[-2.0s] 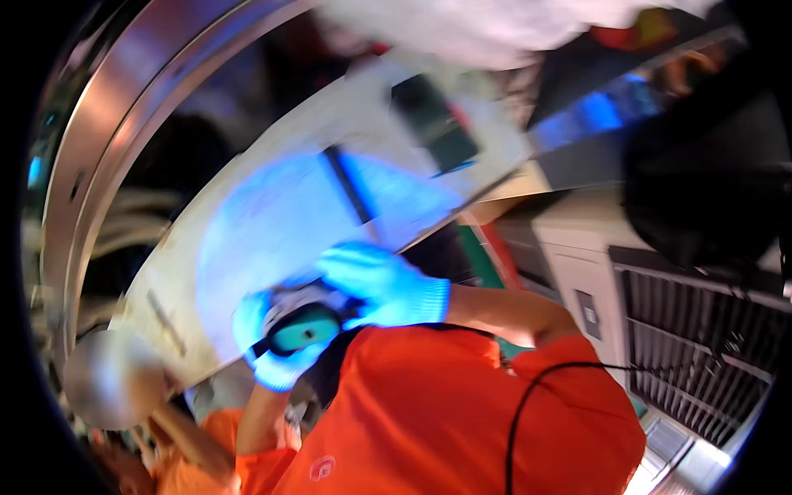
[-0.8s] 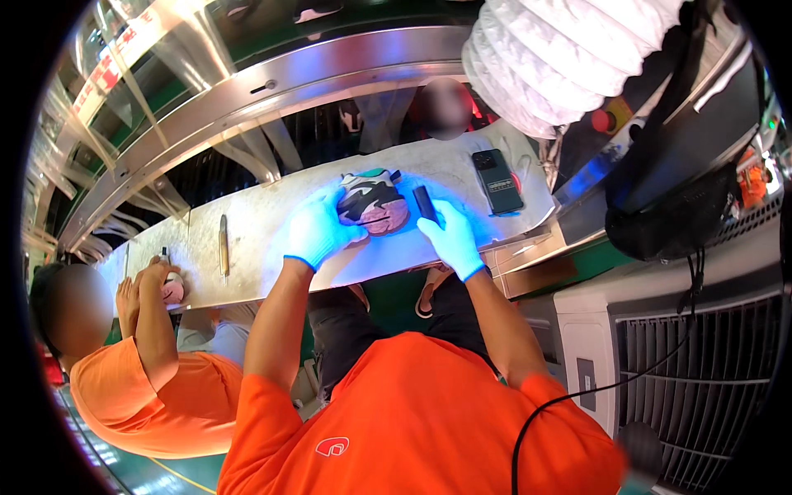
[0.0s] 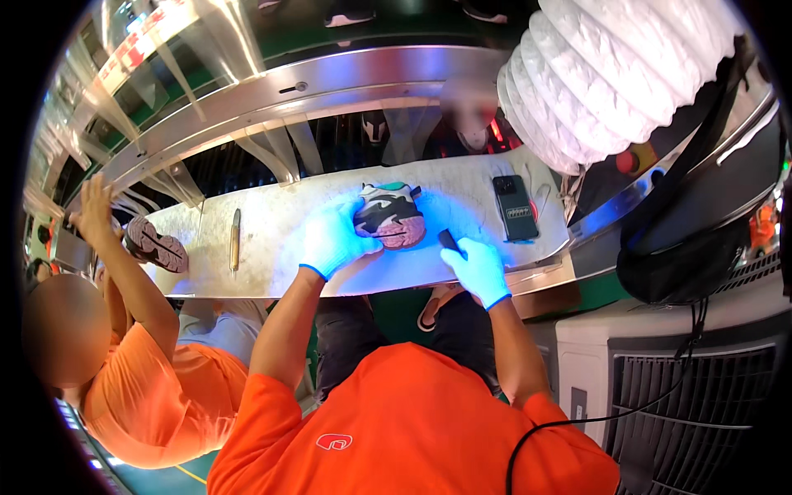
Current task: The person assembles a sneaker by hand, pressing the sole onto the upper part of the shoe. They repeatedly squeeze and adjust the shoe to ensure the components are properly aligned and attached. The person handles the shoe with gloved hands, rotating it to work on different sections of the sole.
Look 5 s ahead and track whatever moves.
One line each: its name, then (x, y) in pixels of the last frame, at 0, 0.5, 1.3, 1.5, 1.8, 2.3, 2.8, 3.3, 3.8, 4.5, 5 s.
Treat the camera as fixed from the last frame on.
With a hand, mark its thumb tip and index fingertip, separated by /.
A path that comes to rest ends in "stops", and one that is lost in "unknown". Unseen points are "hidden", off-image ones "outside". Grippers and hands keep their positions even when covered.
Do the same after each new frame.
sneaker with attached black and pink sole: (389, 215) (377, 232) outside outside outside outside outside hidden hidden hidden hidden
black-handled knife: (450, 245) (469, 242) stops
white sneaker upper on green last: (471, 131) (471, 131) (471, 131) (471, 131) (472, 134) (472, 139) (368, 250) (364, 252) (361, 258) (380, 251) (398, 265)
black and pink shoe sole: hidden outside outside outside outside outside outside outside (409, 220) (429, 312) (423, 321)
left hand: (374, 242)/(361, 198) (358, 263)/(322, 224) (354, 265)/(337, 250) (351, 266)/(334, 251) (354, 267)/(337, 252) (353, 266)/(336, 250) (364, 279)/(338, 245) (376, 288)/(345, 260) (382, 304)/(344, 274) (384, 278)/(378, 236) (399, 308)/(400, 298)
right hand: (444, 254)/(459, 254) (423, 221)/(410, 210) outside (353, 134)/(360, 127) (455, 129)/(466, 127) (475, 135)/(477, 126) (426, 127)/(445, 101) (464, 11)/(474, 11) (428, 292)/(426, 287) (432, 318)/(432, 295) (436, 301)/(436, 280)

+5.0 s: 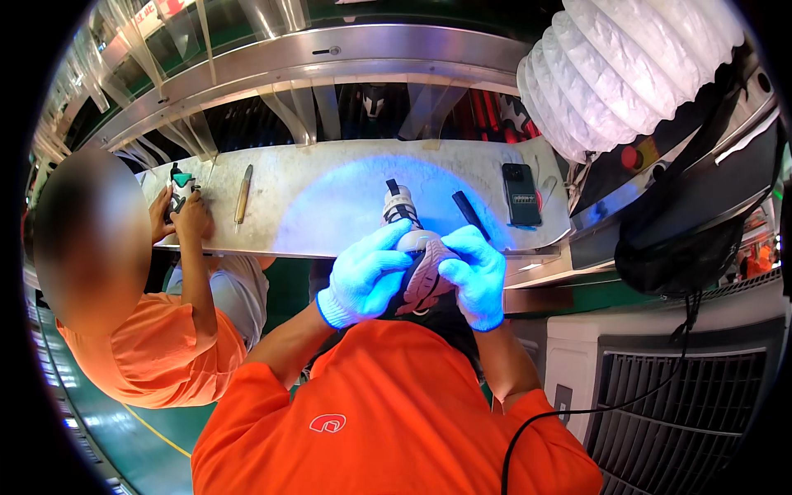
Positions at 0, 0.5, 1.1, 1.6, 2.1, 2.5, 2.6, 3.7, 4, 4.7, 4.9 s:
white sneaker upper on green last: (405, 223) (396, 234) (391, 232) (391, 229) (396, 228) (405, 228) (406, 227) (405, 209) (410, 207) (431, 215) (431, 211)
black and pink shoe sole: (424, 278) (405, 279) (401, 272) (403, 270) (405, 280) (398, 278) (400, 276) (379, 265) (370, 268) (379, 271) (379, 268)
left hand: (400, 268)/(402, 257) (402, 291)/(384, 281) (401, 286)/(383, 281) (401, 285)/(378, 269) (394, 281)/(400, 253) (394, 293)/(393, 249) (393, 295)/(392, 247) (370, 285)/(369, 241) (368, 277)/(362, 247) (353, 263)/(348, 238) (355, 262)/(347, 237)
right hand: (437, 265)/(439, 245) (406, 292)/(418, 273) (407, 285)/(417, 269) (405, 282)/(420, 263) (392, 292)/(422, 250) (388, 290)/(418, 237) (389, 290)/(418, 233) (365, 280)/(388, 234) (351, 281)/(371, 236) (365, 285)/(391, 269) (364, 282)/(390, 264)

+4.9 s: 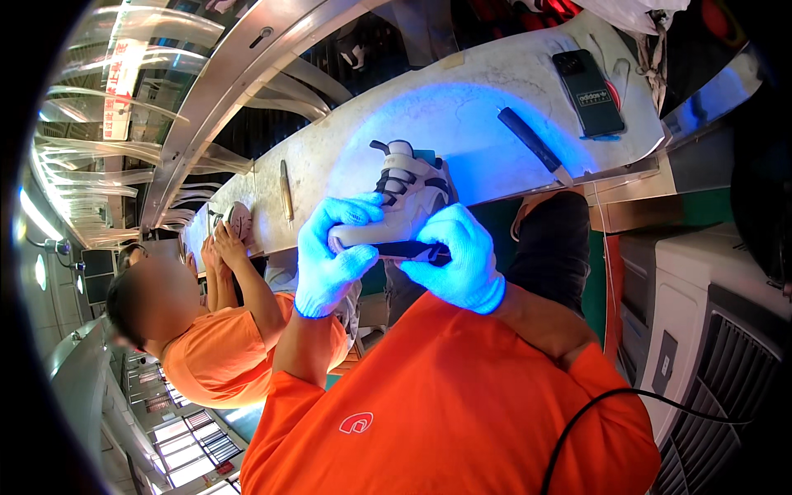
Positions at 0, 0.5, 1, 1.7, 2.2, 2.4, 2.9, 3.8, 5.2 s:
white sneaker upper on green last: (403, 196) (392, 188) (394, 188) (389, 185) (380, 179) (378, 180) (381, 183) (379, 193) (368, 198)
black and pink shoe sole: (406, 251) (389, 240) (386, 234) (380, 230) (369, 222) (370, 223) (382, 223) (385, 230) (367, 241)
left hand: (374, 253)/(365, 222) (374, 248)/(358, 214) (372, 236)/(350, 202) (365, 246)/(348, 210) (382, 242)/(343, 194) (385, 238)/(344, 199) (376, 230)/(343, 196) (383, 240)/(346, 214) (365, 260)/(334, 217)
right hand: (404, 262)/(424, 238) (389, 253)/(402, 198) (398, 251)/(418, 219) (393, 246)/(408, 196) (380, 238)/(386, 181) (378, 238)/(387, 182) (402, 243)/(416, 210) (410, 241)/(420, 209) (392, 252)/(396, 227)

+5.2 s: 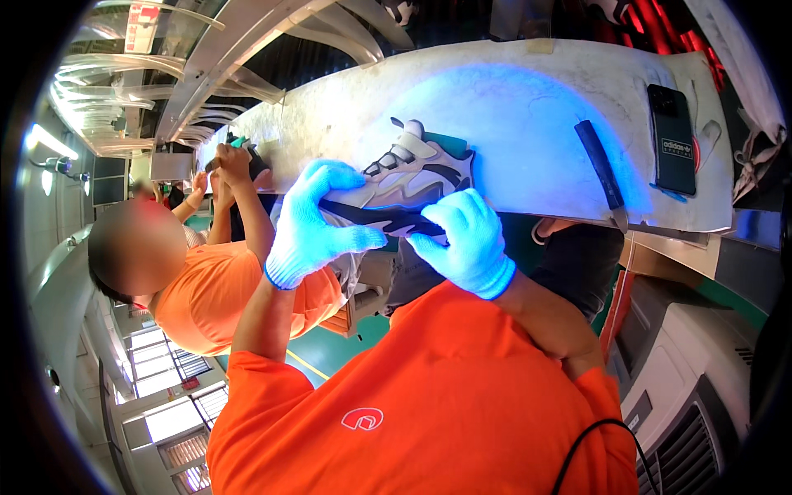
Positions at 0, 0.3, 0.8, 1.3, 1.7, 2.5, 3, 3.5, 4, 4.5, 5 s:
black and pink shoe sole: (390, 219) (391, 217) (387, 211) (389, 217) (394, 223) (403, 202) (402, 204) (403, 202) (398, 209) (409, 202) (416, 197)
left hand: (383, 241)/(359, 183) (385, 244)/(360, 183) (385, 237)/(359, 179) (383, 231)/(356, 188) (376, 224)/(359, 198) (389, 203)/(376, 175) (397, 216)/(389, 178) (397, 218)/(388, 179) (394, 223)/(375, 179) (395, 217)/(386, 197) (403, 211)/(386, 152)
right hand: (414, 236)/(427, 213) (414, 233)/(426, 210) (412, 220)/(422, 196) (414, 227)/(412, 160) (412, 230)/(399, 172) (410, 212)/(396, 153) (431, 218)/(406, 155) (426, 215)/(412, 149) (429, 218)/(417, 150) (426, 213)/(415, 144) (421, 211)/(405, 140)

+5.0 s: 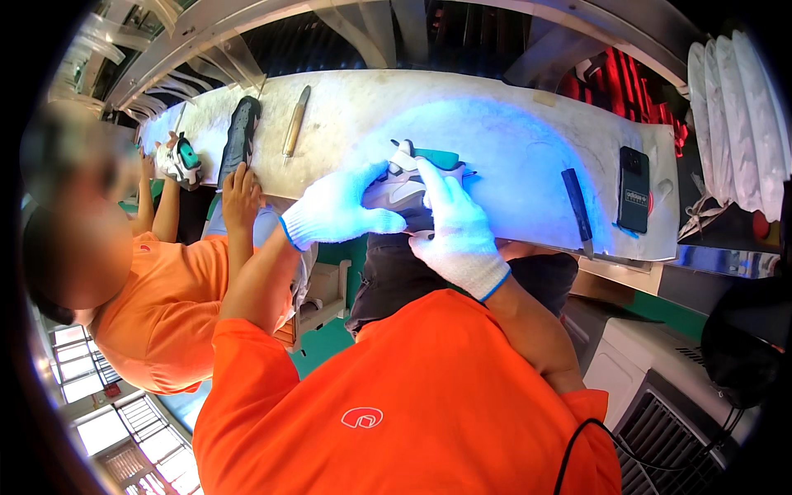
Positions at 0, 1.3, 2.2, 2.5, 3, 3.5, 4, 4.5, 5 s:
white sneaker upper on green last: (411, 176) (410, 169) (457, 201) (455, 211) (482, 176) (504, 230) (450, 236) (444, 227) (469, 232)
black and pink shoe sole: (415, 215) (400, 217) (476, 221) (471, 226) (518, 213) (513, 279) (439, 298) (448, 308) (487, 316)
left hand: (402, 228)/(379, 165) (416, 186)/(393, 168) (465, 239)/(469, 167) (464, 241)/(466, 168) (447, 260)/(433, 212) (489, 288)/(473, 262) (450, 312)/(424, 274) (429, 321)/(421, 301) (486, 328)/(467, 305)
right hand: (417, 230)/(421, 159) (416, 224)/(425, 152) (478, 257)/(511, 203) (474, 258)/(510, 211) (513, 246)/(504, 235) (532, 310)/(584, 231) (421, 312)/(455, 248) (423, 328)/(456, 255) (469, 326)/(501, 273)

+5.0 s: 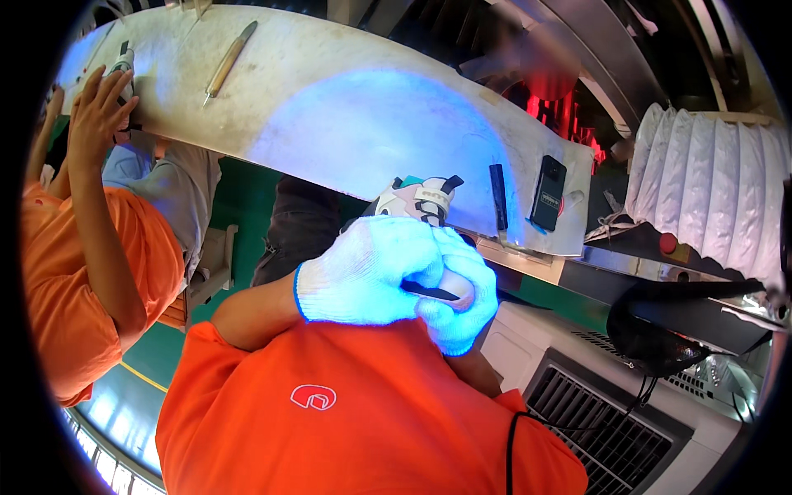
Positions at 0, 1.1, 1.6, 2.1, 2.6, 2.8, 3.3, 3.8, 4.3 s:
white sneaker upper on green last: (418, 208) (407, 210) (418, 225) (409, 186) (387, 156) (389, 155) (390, 156) (389, 150) (406, 143)
black and pink shoe sole: (433, 293) (440, 290) (409, 275) (422, 235) (387, 209) (385, 206) (385, 206) (383, 200) (403, 181)
left hand: (429, 305)/(415, 282) (440, 302)/(441, 264) (394, 291)/(385, 249) (399, 253)/(397, 226) (365, 221)/(366, 191) (366, 222)/(369, 185) (374, 221)/(386, 180) (376, 207)/(383, 173) (360, 156)/(395, 116)
right hand: (414, 303)/(445, 252) (424, 304)/(443, 260) (413, 302)/(446, 248) (443, 260)/(457, 216) (394, 231)/(408, 183) (397, 229)/(412, 181) (403, 220)/(414, 178) (402, 196)/(417, 176) (471, 143)/(448, 139)

